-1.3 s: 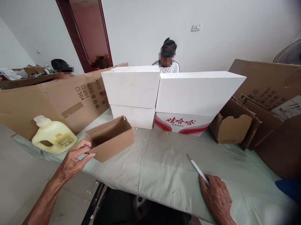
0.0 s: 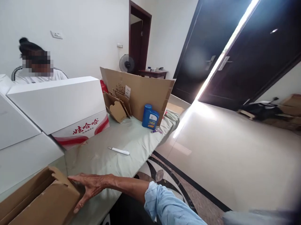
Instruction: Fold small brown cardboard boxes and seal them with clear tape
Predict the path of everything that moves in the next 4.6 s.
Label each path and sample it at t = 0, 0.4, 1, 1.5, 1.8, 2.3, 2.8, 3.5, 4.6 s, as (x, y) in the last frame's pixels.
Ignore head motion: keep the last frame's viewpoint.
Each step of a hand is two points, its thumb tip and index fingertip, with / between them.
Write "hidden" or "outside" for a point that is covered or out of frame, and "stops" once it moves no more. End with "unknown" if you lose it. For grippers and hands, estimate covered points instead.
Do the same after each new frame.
small brown cardboard box: (40, 200) (32, 219) (54, 215) (55, 210) (52, 206) (54, 205) (54, 207) (51, 209) (49, 212)
white utility knife: (119, 151) (119, 151) (119, 151) (119, 151) (119, 151) (114, 148) (104, 143) (60, 194) (45, 202)
right hand: (74, 221)/(59, 190) (85, 210)/(73, 174) (81, 204)/(75, 170) (64, 172)/(70, 172) (62, 169)/(68, 173) (117, 152)/(119, 151) (107, 143)/(108, 146) (67, 181)/(90, 177) (47, 191)/(72, 185)

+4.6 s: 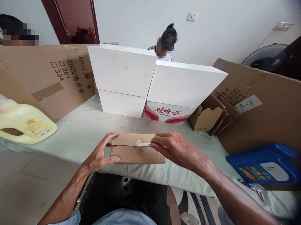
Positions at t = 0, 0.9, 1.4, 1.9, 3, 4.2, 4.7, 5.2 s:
white utility knife: (147, 145) (171, 153) (175, 160) stops
left hand: (119, 156)/(119, 134) (118, 149)/(118, 131) (118, 148)/(122, 139) (123, 147)/(127, 142) (128, 144)/(133, 147) (133, 141)/(136, 143) (136, 139)/(139, 144) (136, 138)/(137, 143)
right hand: (151, 141)/(158, 150) (175, 155)/(174, 156) (158, 147)/(158, 138) (151, 147)/(148, 141) (152, 147)/(151, 137) (149, 149)/(145, 140) (149, 150)/(146, 140) (142, 154)/(145, 139)

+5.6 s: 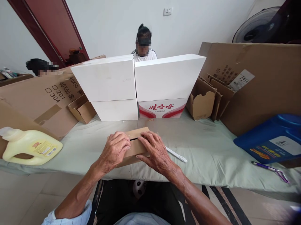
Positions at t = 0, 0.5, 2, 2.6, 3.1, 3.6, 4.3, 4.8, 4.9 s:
left hand: (128, 143)/(129, 149) (122, 137)/(122, 141) (121, 119)/(120, 118) (127, 124)/(125, 123) (128, 127)/(127, 124) unknown
right hand: (136, 154)/(137, 139) (136, 154)/(136, 139) (138, 156)/(139, 142) (138, 154)/(139, 140) (137, 154)/(139, 140) (137, 154)/(139, 140) (138, 154)/(138, 139) (140, 151)/(140, 151) (141, 154)/(142, 156)

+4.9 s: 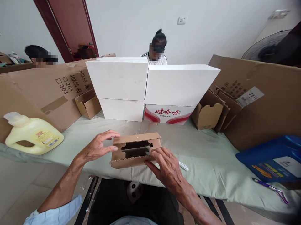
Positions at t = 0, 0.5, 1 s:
left hand: (118, 145)/(121, 139) (117, 138)/(121, 141) (121, 144)/(122, 142)

